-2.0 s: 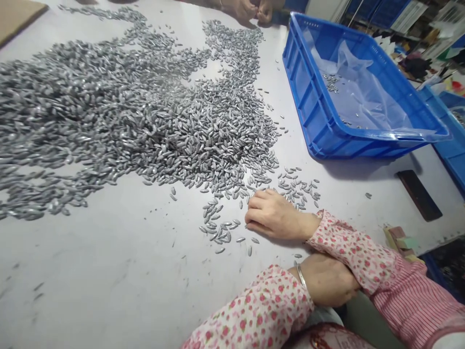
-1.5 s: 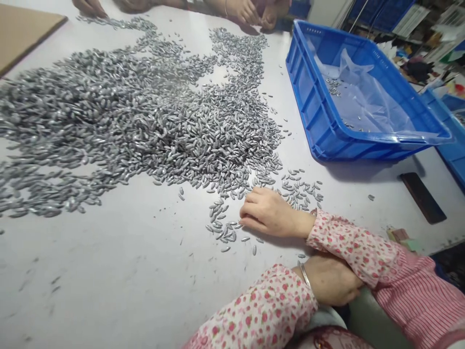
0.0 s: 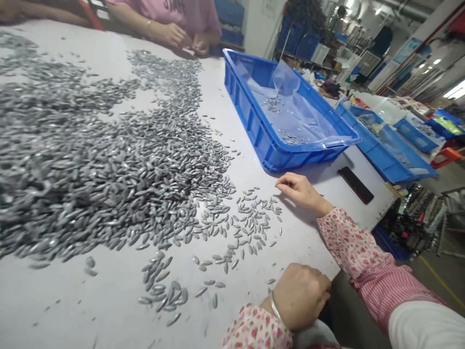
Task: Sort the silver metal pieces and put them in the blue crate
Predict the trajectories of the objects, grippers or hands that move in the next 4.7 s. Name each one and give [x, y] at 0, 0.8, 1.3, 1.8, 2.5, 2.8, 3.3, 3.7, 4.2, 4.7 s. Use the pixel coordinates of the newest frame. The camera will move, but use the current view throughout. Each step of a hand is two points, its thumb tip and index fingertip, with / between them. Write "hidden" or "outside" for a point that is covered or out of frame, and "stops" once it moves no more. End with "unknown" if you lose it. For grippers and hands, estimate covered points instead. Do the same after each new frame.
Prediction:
first handful of silver metal pieces: [254, 219] [250, 221] [250, 226] [252, 228] [239, 244] [273, 147] [287, 139] stops
right hand: [278, 185]/[277, 188] [256, 220]/[246, 206] [246, 193]/[239, 193] [270, 250]/[251, 205] [216, 265]/[224, 252] [254, 140]/[260, 146] [285, 116]/[287, 121] [289, 95]/[282, 103] [258, 230]/[251, 224] [229, 245]/[216, 233]

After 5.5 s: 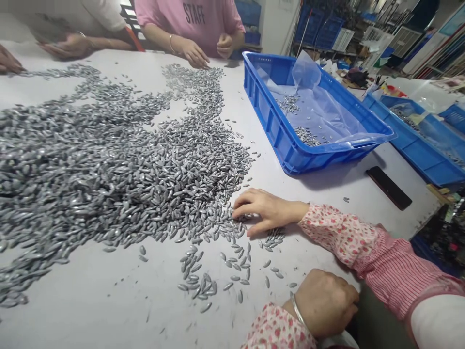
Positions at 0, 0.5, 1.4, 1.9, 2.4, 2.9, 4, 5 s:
second handful of silver metal pieces: [251, 221] [263, 227] [264, 186] [252, 204] [251, 208] [254, 206] [250, 212] [248, 213]
left hand: [358, 313]/[348, 307] [358, 311]/[351, 304] [218, 214]/[221, 211] [216, 215]/[223, 199] [224, 216]/[224, 200] [218, 215]/[223, 195] [212, 215]/[224, 191] [196, 218]/[231, 190]
right hand: [245, 236]/[234, 219] [267, 266]/[251, 216] [258, 169]/[259, 174] [261, 180]/[247, 181] [269, 179]/[249, 184] [276, 176]/[251, 177] [283, 176]/[249, 174] [279, 177]/[249, 177]

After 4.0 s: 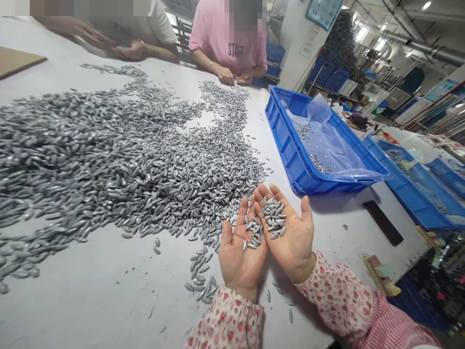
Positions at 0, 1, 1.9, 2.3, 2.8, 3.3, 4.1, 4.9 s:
second handful of silver metal pieces: [267, 221] [266, 222] [268, 218] [257, 229] [255, 233] [233, 234] [233, 234] [239, 234]
left hand: [229, 219]/[243, 198] [218, 219]/[248, 199] [221, 217]/[250, 199] [228, 219]/[245, 199] [238, 221]/[249, 203] [197, 229]/[217, 196] [190, 230]/[222, 187] [207, 231]/[238, 197]
right hand: [302, 194]/[273, 187] [299, 194]/[273, 190] [307, 191]/[278, 185] [298, 198]/[270, 195] [314, 222]/[267, 202] [262, 209]/[249, 209] stops

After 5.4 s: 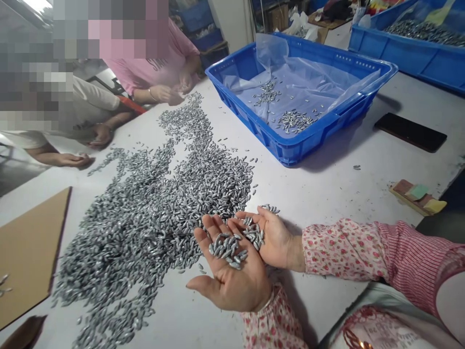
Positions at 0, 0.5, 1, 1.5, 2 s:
second handful of silver metal pieces: [234, 245] [238, 242] [236, 245] [249, 236] [255, 231]
left hand: [184, 286]/[202, 231] [186, 283]/[204, 231] [181, 290]/[201, 234] [194, 301]/[223, 220] [185, 278]/[205, 243]

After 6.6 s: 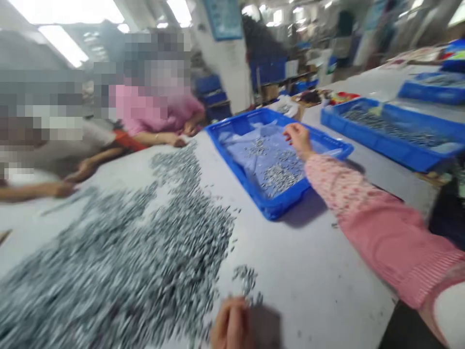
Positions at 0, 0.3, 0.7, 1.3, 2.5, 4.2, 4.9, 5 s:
small cluster of silver metal pieces: [246, 281] [246, 281] [248, 286] [252, 290] [245, 300] [253, 289] [244, 347] [244, 343]
left hand: [250, 292]/[256, 297] [330, 339]/outside outside outside outside outside outside outside
right hand: [288, 129]/[282, 131] [273, 240]/[270, 241] [257, 276]/[246, 274] [262, 264]/[262, 266] [256, 294]/[249, 292] [308, 235]/[307, 235] [242, 348]/[238, 341] [236, 325]/[234, 320]

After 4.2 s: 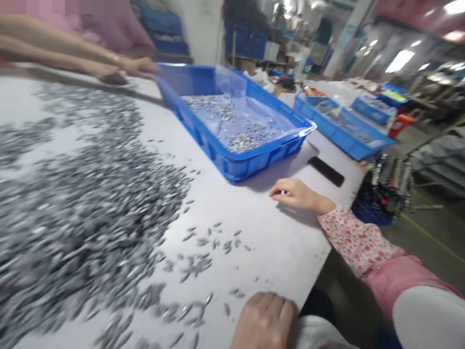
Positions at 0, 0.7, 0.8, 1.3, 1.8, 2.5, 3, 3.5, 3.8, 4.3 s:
small cluster of silver metal pieces: [207, 250] [190, 308] [189, 302] [175, 305] [186, 300] [192, 297] [192, 292] [189, 296] stops
left hand: [287, 312]/[290, 324] [298, 318]/[292, 329] [299, 318]/[293, 330] [298, 317]/[291, 329] [299, 316]/[292, 330] [298, 314]/[292, 328] stops
right hand: [271, 197]/[270, 199] [187, 305]/[183, 302] [181, 283]/[179, 280] [158, 328]/[137, 333] [193, 283]/[197, 281] [182, 319]/[186, 310] [179, 297]/[192, 290] [177, 296]/[186, 296] [167, 300]/[162, 298] [170, 295]/[182, 288]

